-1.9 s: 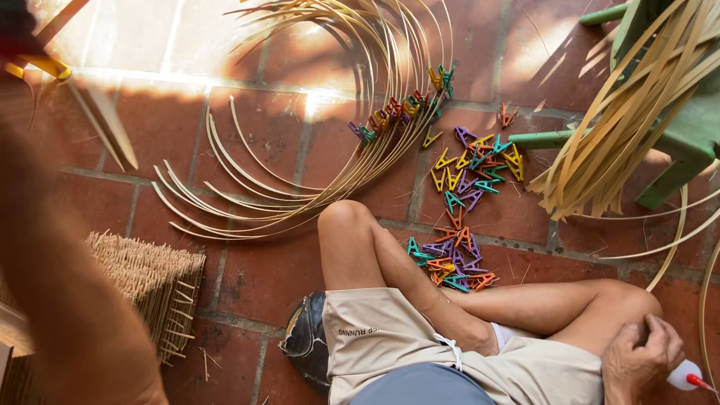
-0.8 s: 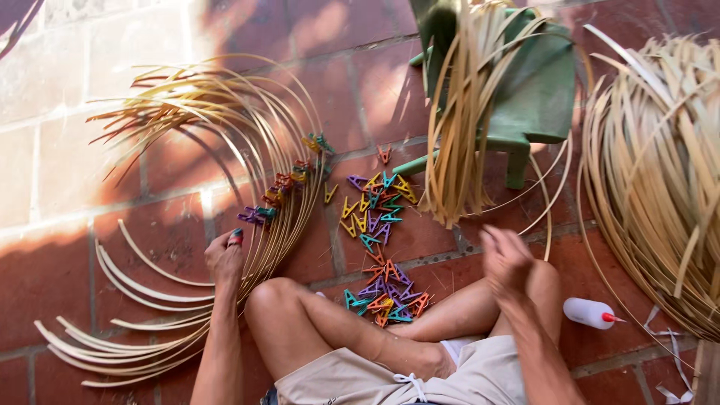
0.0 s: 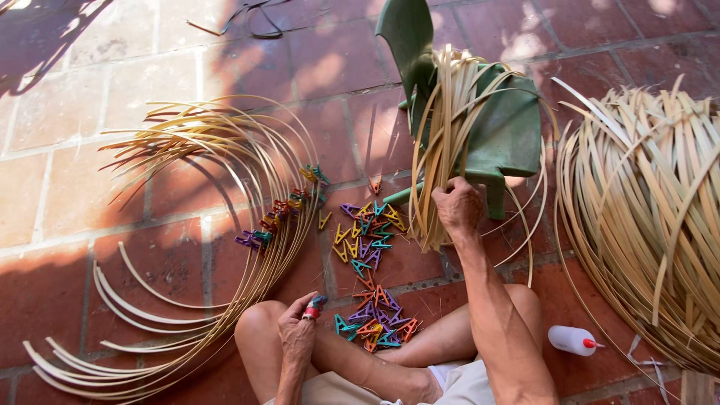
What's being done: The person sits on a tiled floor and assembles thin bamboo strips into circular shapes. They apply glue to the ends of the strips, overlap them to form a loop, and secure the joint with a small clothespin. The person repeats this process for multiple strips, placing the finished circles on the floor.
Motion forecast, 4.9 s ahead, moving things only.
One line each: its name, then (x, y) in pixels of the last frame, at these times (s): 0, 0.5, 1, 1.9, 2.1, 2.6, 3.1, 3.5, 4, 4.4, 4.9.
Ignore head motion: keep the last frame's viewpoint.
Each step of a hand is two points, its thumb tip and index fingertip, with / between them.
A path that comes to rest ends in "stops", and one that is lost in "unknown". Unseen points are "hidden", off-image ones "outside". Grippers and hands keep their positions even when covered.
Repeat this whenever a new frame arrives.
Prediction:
pair of thin bamboo strips: (467, 129) (477, 156) (281, 318) (345, 309) (349, 307) (352, 313) (347, 315) (354, 311) (399, 329) (390, 350) (437, 353)
left hand: (316, 305)/(317, 293) (295, 201)/(315, 192) outside/(42, 165) (330, 403)/(328, 363) (336, 399)/(334, 360) (338, 401)/(335, 360) (337, 391)/(332, 352) (341, 389)/(341, 352) outside/(385, 380) outside/(401, 386) outside
right hand: (439, 187)/(444, 189) (427, 309)/(437, 307) (377, 349)/(379, 344) (348, 226)/(343, 213) (350, 230)/(344, 216) (361, 226)/(355, 216) (353, 229)/(349, 216) (367, 248)/(352, 230) (402, 364)/(386, 301) outside/(381, 347) outside/(463, 363)

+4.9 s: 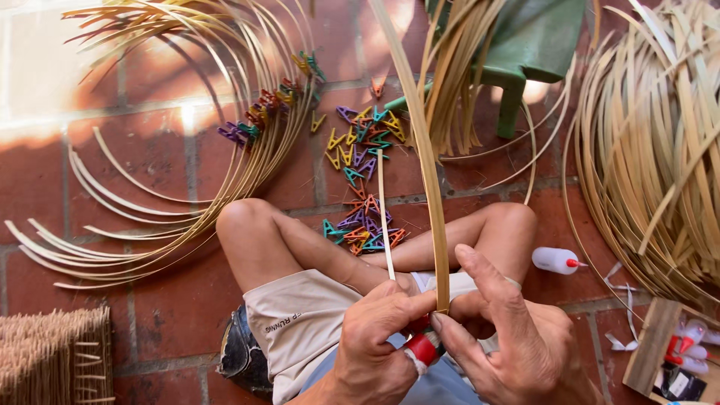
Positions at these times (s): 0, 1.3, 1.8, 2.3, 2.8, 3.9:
white glue bottle with red nozzle: (556, 260) (556, 260) (556, 260) (556, 260) (565, 245) (557, 289)
pair of thin bamboo strips: (439, 242) (393, 231) (396, 235) (383, 247) (420, 235) (445, 229)
left hand: (434, 335)/(446, 294) (415, 294)/(408, 254) (418, 303)/(414, 262) (408, 324)/(405, 274) (429, 317)/(428, 269) (446, 306)/(448, 253)
right hand: (446, 319)/(469, 250) (415, 293)/(427, 284) (418, 296)/(429, 288) (543, 294)/(554, 294) (550, 240)/(586, 233) (551, 304)/(540, 278)

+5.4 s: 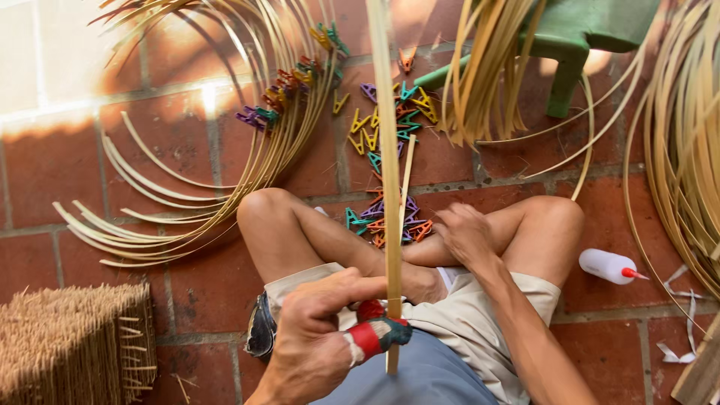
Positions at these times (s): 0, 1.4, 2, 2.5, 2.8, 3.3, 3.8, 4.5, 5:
pair of thin bamboo strips: (394, 259) (437, 261) (446, 262) (382, 246) (410, 258) (443, 270) (468, 201) (248, 338) outside
purple clothespin: hidden (458, 321) (466, 317) (427, 310) (436, 334) (441, 350) (333, 331) (65, 284) hidden
orange clothespin: hidden (440, 212) (440, 212) (459, 220) (473, 226) (501, 237) (345, 341) (57, 261) hidden
left hand: (402, 337)/(402, 290) (420, 342)/(432, 302) (432, 342)/(443, 301) (387, 329)/(395, 277) (403, 343)/(410, 297) (408, 366)/(408, 339) (390, 368)/(394, 346) (147, 285)/(171, 259) outside
right hand: (442, 228)/(445, 220) (497, 338)/(481, 307) (505, 333)/(494, 301) (468, 217)/(455, 215) (457, 213)/(462, 207) (496, 251)/(466, 188) (339, 358)/(345, 329) (568, 144)/(577, 125) (573, 236)/(589, 227)

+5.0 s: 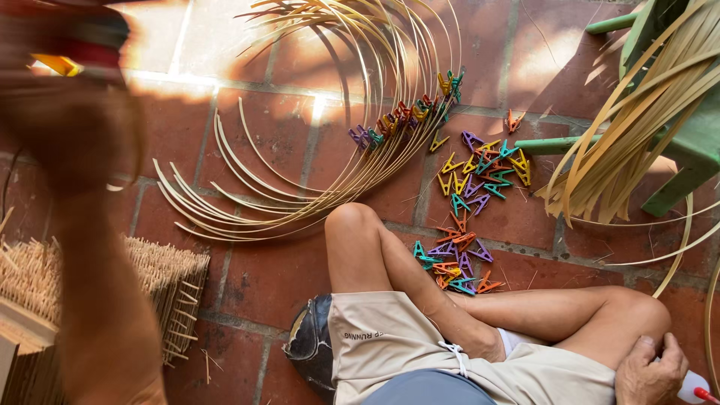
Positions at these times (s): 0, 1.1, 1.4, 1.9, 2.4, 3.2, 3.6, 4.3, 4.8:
pair of thin bamboo strips: hidden outside outside (438, 235) (364, 321) (591, 308) (471, 250) (480, 251) (524, 248)
left hand: (178, 29)/(158, 26) (315, 179)/(315, 167) (416, 151)/(426, 145) outside/(570, 0) outside (452, 335)/(458, 305) (422, 324)/(430, 293) (430, 322)/(440, 292) (471, 333)/(476, 303)
right hand: (644, 346)/(664, 341) (627, 178)/(636, 168) (622, 313)/(636, 305) (489, 380)/(491, 376) (470, 363)/(474, 352) outside/(712, 197) (527, 111)/(505, 115) (553, 100)/(523, 105) (491, 312)/(494, 253)

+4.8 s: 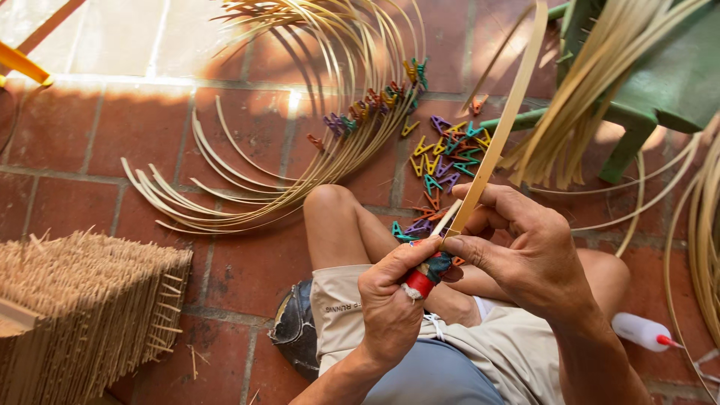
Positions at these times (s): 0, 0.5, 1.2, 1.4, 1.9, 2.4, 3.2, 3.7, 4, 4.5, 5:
white glue bottle with red nozzle: (644, 332) (644, 332) (644, 332) (644, 332) (644, 332) (644, 332) (646, 340) (708, 329) (700, 349) (717, 349) outside
pair of thin bamboo strips: (478, 186) (477, 221) (493, 242) (500, 248) (526, 265) (544, 274) (465, 256) (513, 265) (532, 263) (555, 265) (556, 263)
left hand: (438, 268)/(441, 240) (468, 303)/(472, 262) (500, 322)/(501, 285) (503, 328)/(504, 295) (516, 345)/(525, 316) (523, 365)/(545, 331) (472, 344)/(475, 298) (515, 365)/(525, 312) (535, 361)/(536, 306) (548, 361)/(556, 306) (546, 360)/(558, 307)
right hand: (453, 244)/(454, 194) (480, 279)/(461, 228) (498, 333)/(516, 324) (503, 338)/(520, 330) (518, 358)/(532, 343) (543, 342)/(557, 345) (625, 331)/(684, 349) (650, 336)/outside (627, 373)/(695, 331) (651, 383)/(668, 341) (663, 377)/(669, 342)

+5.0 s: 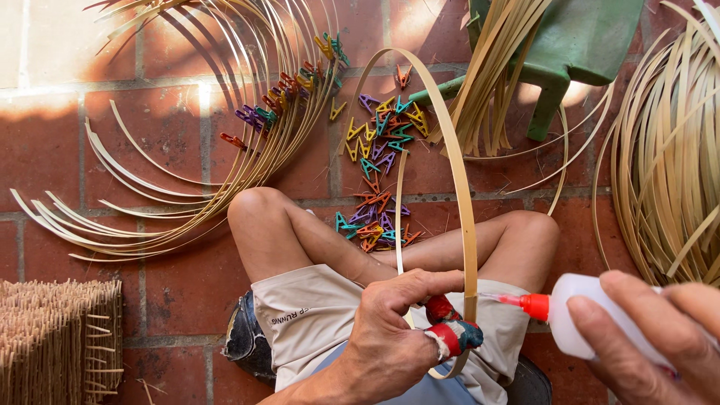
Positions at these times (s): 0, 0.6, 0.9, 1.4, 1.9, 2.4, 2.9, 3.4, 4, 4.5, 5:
white glue bottle with red nozzle: (596, 318) (595, 273) (572, 280) (572, 280) (572, 280) (572, 280) (572, 280) (572, 280) (572, 280) (572, 280) hidden
pair of thin bamboo strips: (468, 236) (409, 226) (355, 228) (381, 235) (416, 240) (432, 245) (441, 260) (414, 242) (419, 257) (439, 264) (431, 186)
orange clothespin: hidden hidden hidden hidden (474, 266) (452, 309) (454, 333) (427, 312) (438, 321) (455, 328) (455, 334)
teal clothespin: (369, 168) (369, 168) (369, 168) (369, 168) (369, 168) (369, 168) (369, 168) (376, 166) (412, 182) (517, 229) (347, 313)
left hand: (466, 336)/(474, 280) (413, 316)/(412, 263) (359, 304)/(360, 254) (389, 323)/(395, 273) (408, 325)/(415, 285) (416, 328)/(427, 290) (400, 361)/(416, 317) (378, 336)/(394, 294) (396, 345)/(407, 306) (414, 350)/(414, 326) (388, 343)/(393, 325)
right hand: (576, 326)/(574, 298) (579, 272)/(616, 268) (556, 294)/(587, 299) (417, 230)/(410, 231) (496, 278)/(479, 250) (479, 325)/(462, 292) (400, 150)/(396, 141) (381, 169)/(385, 165) (449, 259)/(450, 248) (524, 242)/(503, 194) (359, 348)/(342, 281)

